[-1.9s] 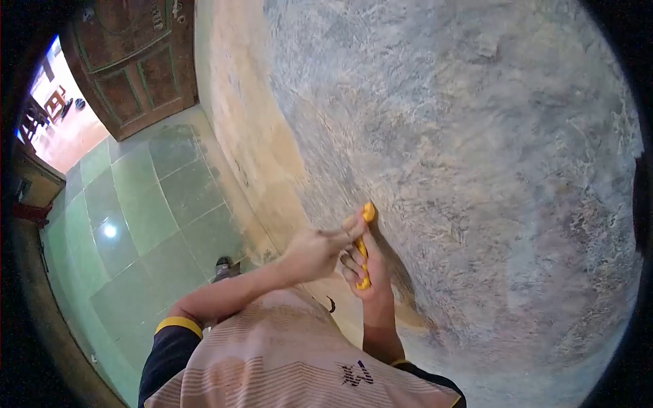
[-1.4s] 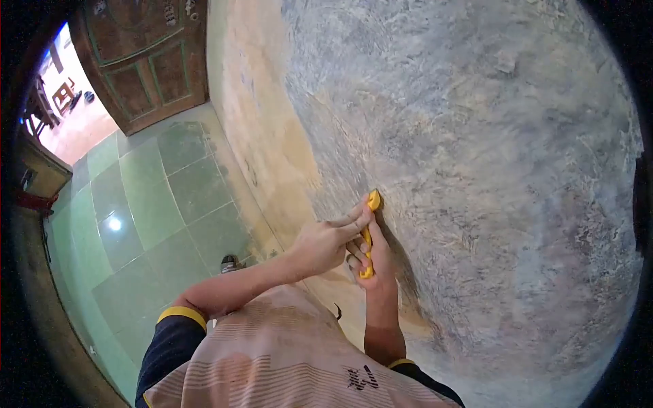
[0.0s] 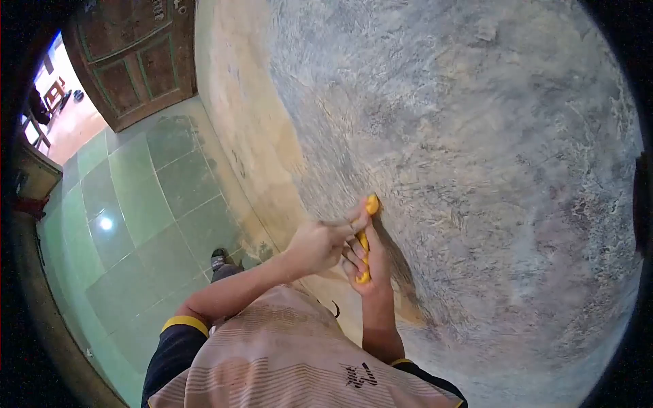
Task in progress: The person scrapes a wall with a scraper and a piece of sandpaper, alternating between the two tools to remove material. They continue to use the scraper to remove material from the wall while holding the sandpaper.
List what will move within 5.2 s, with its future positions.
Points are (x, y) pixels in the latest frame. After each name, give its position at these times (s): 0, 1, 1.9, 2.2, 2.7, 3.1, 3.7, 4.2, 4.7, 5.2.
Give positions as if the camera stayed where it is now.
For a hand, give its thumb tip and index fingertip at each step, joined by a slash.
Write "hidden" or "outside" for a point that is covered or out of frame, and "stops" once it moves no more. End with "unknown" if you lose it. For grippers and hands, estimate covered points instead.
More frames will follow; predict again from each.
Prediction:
yellow scraper: (363, 237) (328, 171) (318, 164) (317, 166) (304, 144) (292, 152) (287, 161) (284, 163) (279, 150) (284, 158)
left hand: (341, 249)/(369, 220) (316, 188)/(329, 153) (303, 176)/(324, 143) (298, 169)/(320, 139) (288, 154)/(309, 123) (280, 156)/(294, 138) (273, 172)/(290, 144) (269, 171)/(288, 147) (268, 157)/(280, 136) (272, 166)/(289, 144)
right hand: (370, 223)/(361, 223) (335, 162)/(322, 166) (328, 144)/(314, 147) (327, 147)/(312, 148) (316, 129)/(302, 142) (302, 141)/(292, 158) (296, 148)/(283, 154) (295, 144)/(281, 150) (287, 135)/(275, 141) (297, 150)/(282, 152)

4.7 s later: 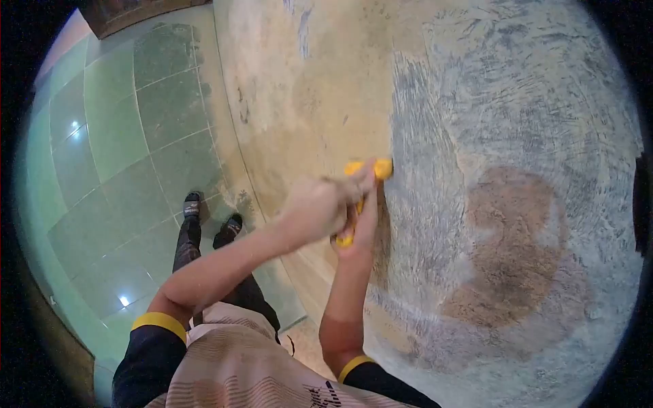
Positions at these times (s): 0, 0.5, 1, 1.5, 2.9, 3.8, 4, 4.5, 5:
yellow scraper: (360, 199) (365, 214) (362, 210) (356, 176) (356, 207) (359, 194) (357, 165) (365, 188) (357, 137)
left hand: (343, 205)/(370, 180) (348, 223)/(380, 201) (342, 219)/(378, 188) (336, 193)/(369, 166) (341, 214)/(368, 186) (347, 202)/(374, 173) (346, 181)/(369, 147) (350, 185)/(376, 151) (350, 150)/(368, 114)
right hand: (377, 177)/(354, 176) (383, 207)/(360, 197) (375, 192)/(357, 182) (374, 168)/(356, 153) (371, 184)/(352, 171) (372, 174)/(352, 164) (369, 157)/(351, 144) (378, 156)/(358, 149) (373, 131)/(350, 121)

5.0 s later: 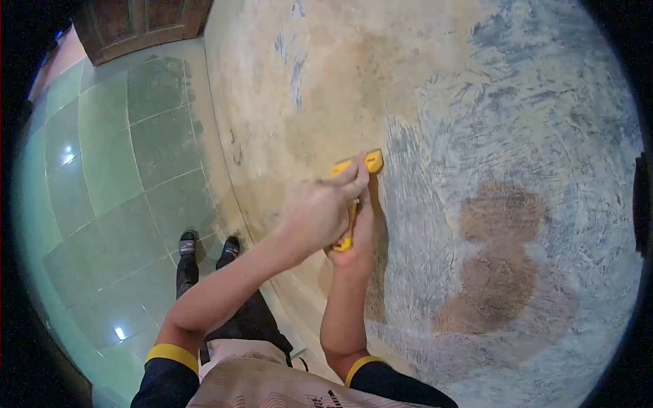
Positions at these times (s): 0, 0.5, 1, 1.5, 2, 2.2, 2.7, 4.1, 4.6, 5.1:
yellow scraper: (353, 197) (356, 204) (352, 180) (352, 165) (353, 169) (358, 203) (355, 201) (294, 217) (204, 303) (223, 340)
folded piece of sandpaper: hidden hidden hidden hidden hidden hidden hidden hidden (176, 330) (179, 348)
left hand: (347, 211)/(362, 176) (347, 203)/(365, 170) (347, 186)/(360, 156) (343, 163)/(360, 134) (344, 171)/(358, 145) (348, 200)/(364, 176) (348, 203)/(363, 170) (286, 209)/(302, 180) (183, 305)/(180, 249) (183, 351)/(192, 328)
right hand: (367, 189)/(346, 181) (368, 168)/(349, 170) (364, 155)/(348, 149) (363, 136)/(344, 138) (366, 139)/(343, 144) (377, 173)/(352, 172) (371, 177)/(350, 172) (304, 197)/(288, 223) (184, 312)/(186, 313) (184, 341)/(197, 346)

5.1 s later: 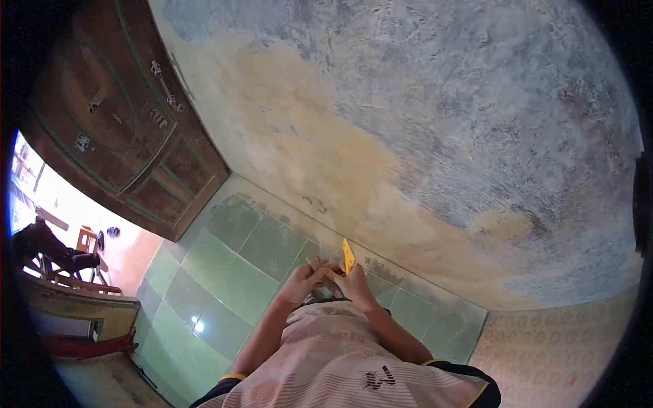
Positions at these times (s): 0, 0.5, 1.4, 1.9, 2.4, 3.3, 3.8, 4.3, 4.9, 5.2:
yellow scraper: (349, 257) (367, 255) (415, 267) (414, 243) (407, 230) (390, 236) (400, 250) (400, 261) (389, 294) (384, 301)
folded piece of sandpaper: (326, 279) (341, 276) (360, 218) (341, 97) (332, 86) (378, 167) (383, 235) (358, 237) (378, 289) (372, 283)
left hand: (324, 268)/(329, 263) (344, 274)/(344, 273) (358, 213)/(357, 217) (344, 114)/(344, 104) (334, 110)/(331, 98) (377, 174)/(378, 171) (378, 229)/(380, 233) (350, 229)/(356, 230) (373, 277)/(377, 279) (377, 281)/(373, 282)
right hand: (327, 271)/(339, 275) (348, 274)/(361, 276) (407, 267)/(406, 276) (403, 243)/(403, 253) (397, 231)/(395, 242) (381, 240)/(375, 249) (398, 252)/(390, 263) (396, 273)/(401, 268) (393, 305)/(397, 299) (392, 311)/(394, 300)

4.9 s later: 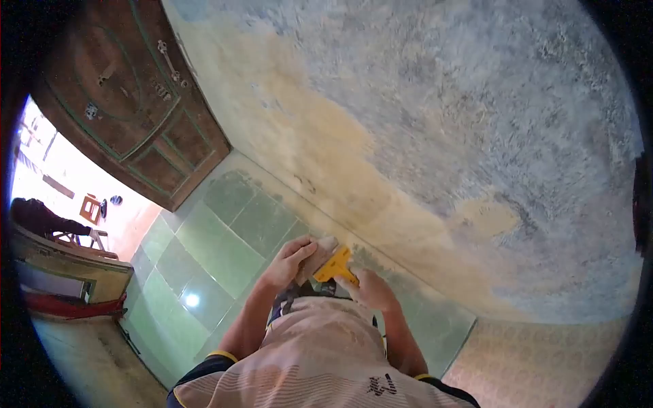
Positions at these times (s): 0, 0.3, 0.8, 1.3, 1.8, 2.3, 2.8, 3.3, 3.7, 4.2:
yellow scraper: (338, 268) (336, 277) (333, 258) (344, 255) (355, 232) (327, 221) (331, 208) (371, 177) (374, 162) (374, 159)
folded piece of sandpaper: (318, 257) (310, 249) (278, 249) (297, 258) (326, 255) (308, 223) (311, 208) (356, 177) (363, 164) (362, 161)
left hand: (313, 243)/(320, 248) (313, 246)/(314, 250) (294, 253)/(295, 249) (311, 266)/(306, 260) (338, 258)/(340, 257) (321, 217)/(332, 222) (322, 200)/(334, 202) (363, 167)/(372, 170) (366, 152)/(377, 154) (367, 147)/(378, 155)
right hand: (338, 281)/(348, 277) (341, 289)/(349, 279) (335, 273)/(340, 265) (344, 272)/(346, 262) (356, 248)/(354, 252) (322, 240)/(333, 231) (327, 228)/(338, 217) (374, 181)/(374, 195) (381, 163)/(379, 180) (381, 161)/(373, 167)

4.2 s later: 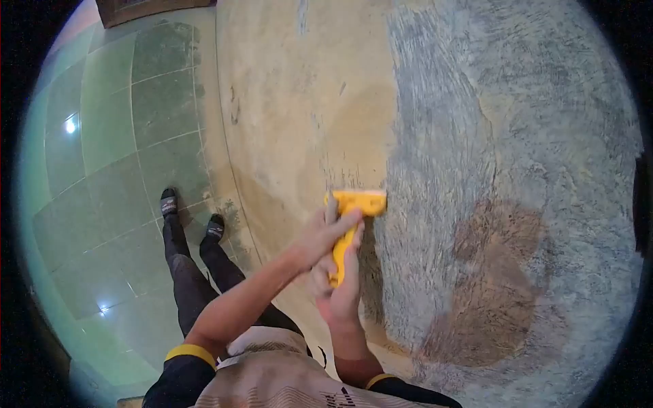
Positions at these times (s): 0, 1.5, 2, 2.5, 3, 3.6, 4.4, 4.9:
yellow scraper: (349, 226) (346, 196) (349, 199) (350, 196) (349, 178) (351, 175) (350, 199) (349, 174)
folded piece of sandpaper: (331, 210) (332, 177) (337, 182) (337, 178) (338, 164) (341, 159) (342, 185) (335, 155)
left hand: (360, 206)/(360, 224) (360, 181)/(354, 206) (362, 175)/(353, 202) (368, 176)/(355, 202) (362, 168)/(354, 194) (366, 160)/(350, 190) (367, 170)/(351, 197) (362, 162)/(345, 195)
right hand: (357, 243)/(337, 232) (356, 216)/(335, 216) (356, 211)/(335, 219) (358, 212)/(336, 231) (356, 201)/(332, 222) (359, 193)/(333, 216) (361, 203)/(335, 233) (358, 197)/(337, 226)

